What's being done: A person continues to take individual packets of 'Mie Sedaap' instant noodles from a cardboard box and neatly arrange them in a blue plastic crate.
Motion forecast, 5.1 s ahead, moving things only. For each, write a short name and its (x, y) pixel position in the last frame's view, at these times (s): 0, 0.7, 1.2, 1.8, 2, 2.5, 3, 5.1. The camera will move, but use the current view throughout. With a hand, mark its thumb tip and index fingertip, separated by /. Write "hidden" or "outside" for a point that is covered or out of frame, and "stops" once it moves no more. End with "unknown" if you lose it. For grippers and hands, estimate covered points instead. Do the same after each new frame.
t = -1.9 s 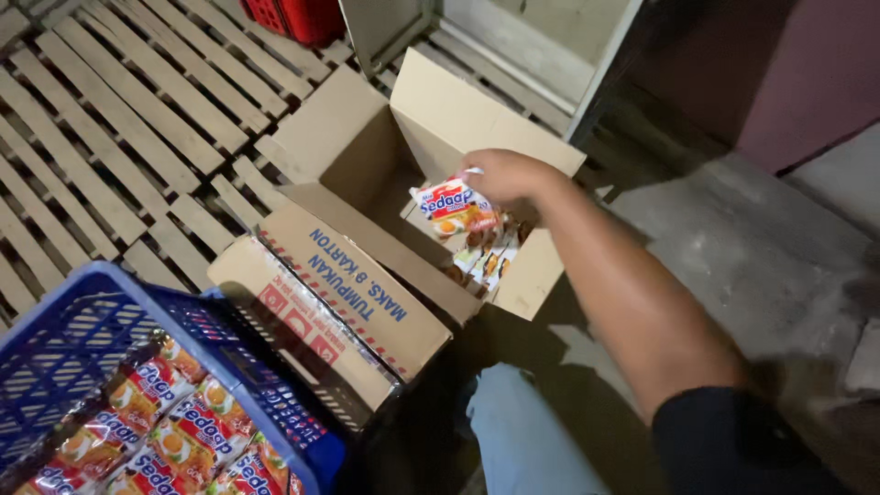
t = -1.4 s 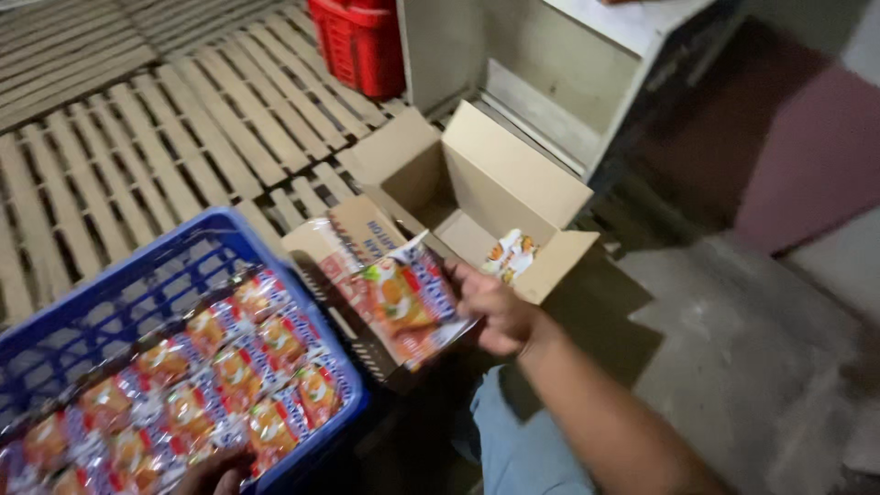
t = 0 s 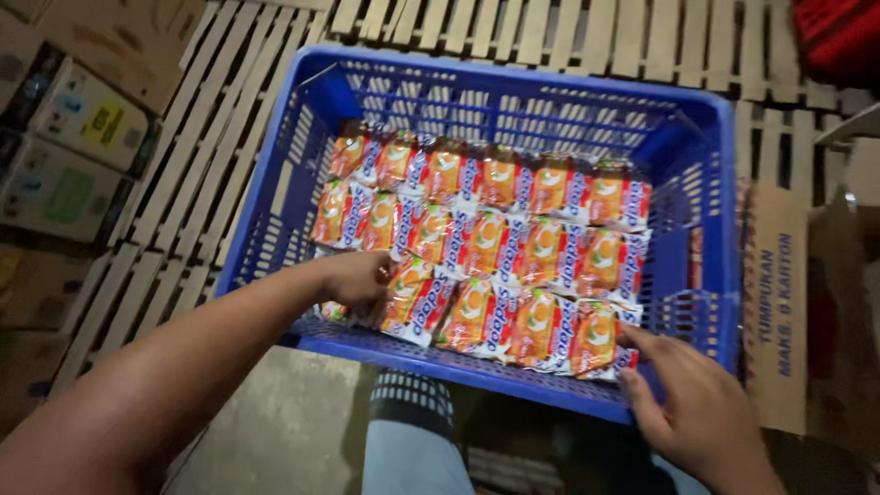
Mie Sedaap noodle packet: (414, 300) (424, 305) (421, 305) (428, 306) (425, 320) stops
left hand: (395, 302)/(390, 285) (415, 309)/(389, 310) (410, 309)/(383, 316) (420, 315)/(398, 311) (423, 307)/(419, 287) (448, 332)/(465, 328) (520, 343)/(518, 323) unknown
right hand: (631, 379)/(622, 339) (635, 381)/(627, 345) (634, 381)/(623, 350) (632, 381)/(624, 350) (630, 383)/(626, 350) (632, 381)/(629, 348) (631, 373)/(629, 348) (848, 401)/(838, 391)

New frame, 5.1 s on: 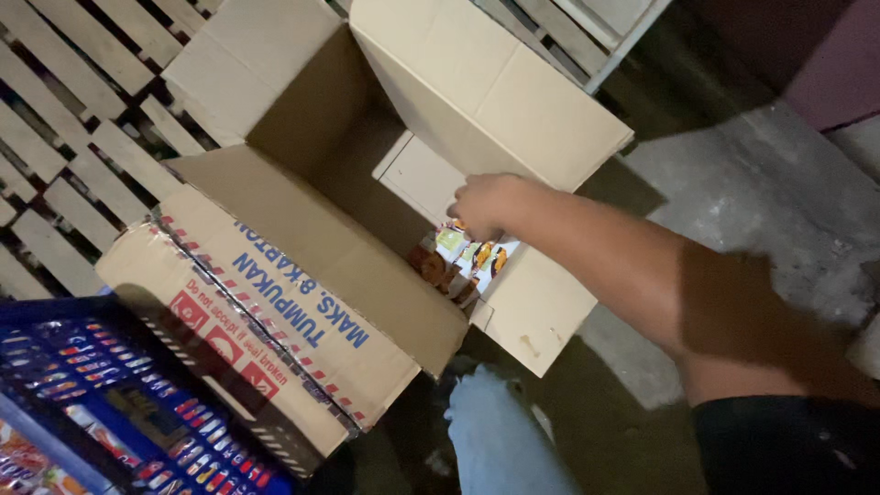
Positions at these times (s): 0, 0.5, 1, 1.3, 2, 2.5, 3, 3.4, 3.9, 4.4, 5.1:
Mie Sedaap noodle packet: (455, 228) (444, 221) outside outside outside outside outside outside hidden hidden hidden
right hand: (468, 239)/(466, 228) (457, 207)/(472, 209) (390, 432)/(346, 416) outside outside outside outside outside outside (534, 312)/(494, 293) (527, 298)/(501, 287)

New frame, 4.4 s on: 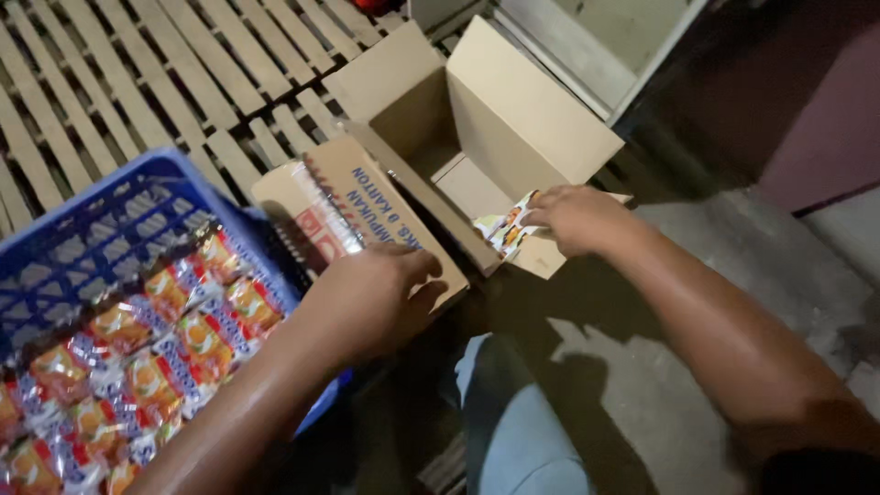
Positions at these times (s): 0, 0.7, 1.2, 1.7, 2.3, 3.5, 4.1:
Mie Sedaap noodle packet: hidden hidden (481, 233) (477, 198) (434, 222) outside outside
left hand: (437, 301)/(436, 287) (474, 257)/(484, 241) (476, 267)/(481, 244) (459, 261)/(469, 232) (414, 261)/(374, 229) outside outside
right hand: (559, 244)/(531, 232) (551, 257)/(532, 250) (479, 231)/(472, 224) (493, 187)/(492, 194) (482, 228)/(476, 234) (245, 441)/(211, 422) (284, 432)/(259, 400)

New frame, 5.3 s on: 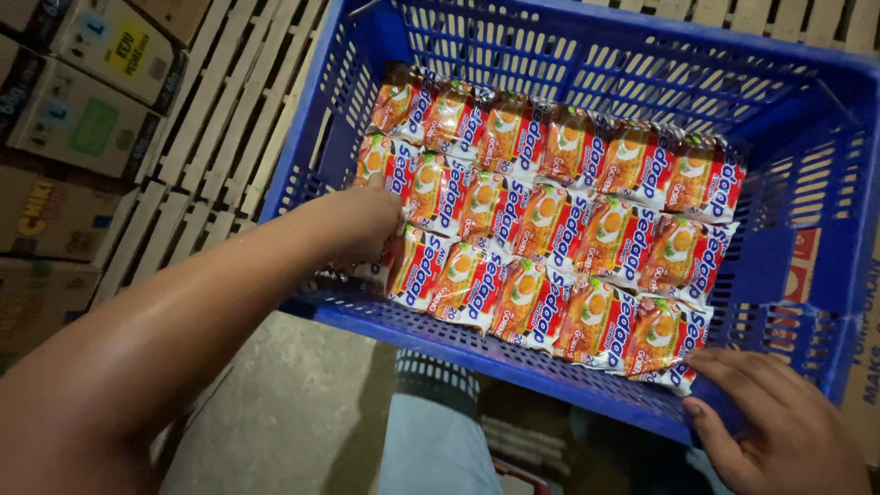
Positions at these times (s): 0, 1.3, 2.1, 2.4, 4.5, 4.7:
left hand: (368, 254)/(386, 234) (375, 279)/(396, 204) (369, 247)/(385, 228) (439, 284)/(432, 243) unknown
right hand: (693, 410)/(692, 365) (692, 420)/(689, 372) (729, 431)/(723, 387) (710, 409)/(709, 381) outside outside

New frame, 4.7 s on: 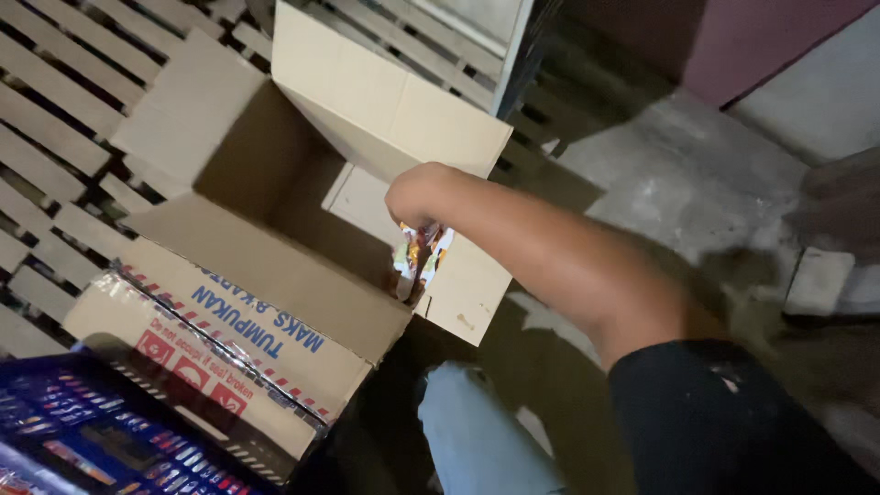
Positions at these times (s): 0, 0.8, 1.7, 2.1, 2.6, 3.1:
Mie Sedaap noodle packet: (422, 245) outside outside outside (3, 437) (8, 425)
right hand: (419, 225)/(416, 231) (352, 460)/(298, 427) outside outside outside outside

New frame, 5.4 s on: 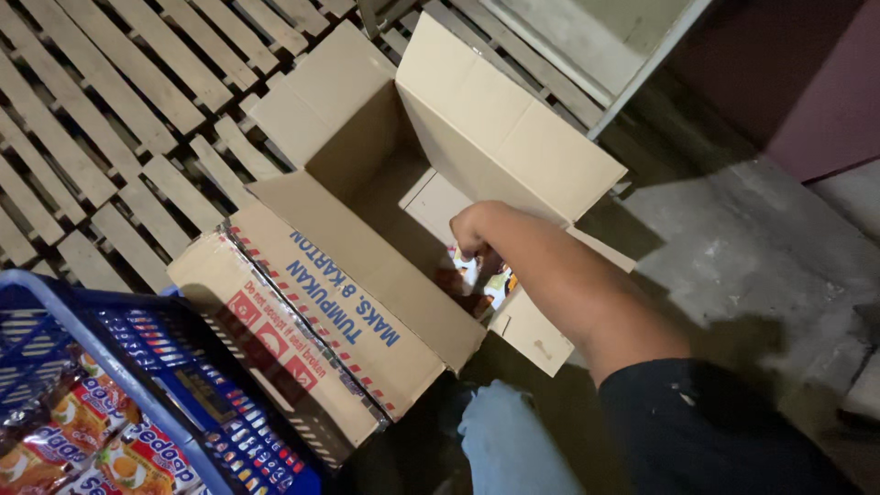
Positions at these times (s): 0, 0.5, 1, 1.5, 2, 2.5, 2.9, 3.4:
Mie Sedaap noodle packet: (467, 264) (457, 231) outside outside outside outside (34, 447) (13, 453)
right hand: (469, 272)/(473, 256) (473, 232)/(450, 216) outside outside outside outside outside outside

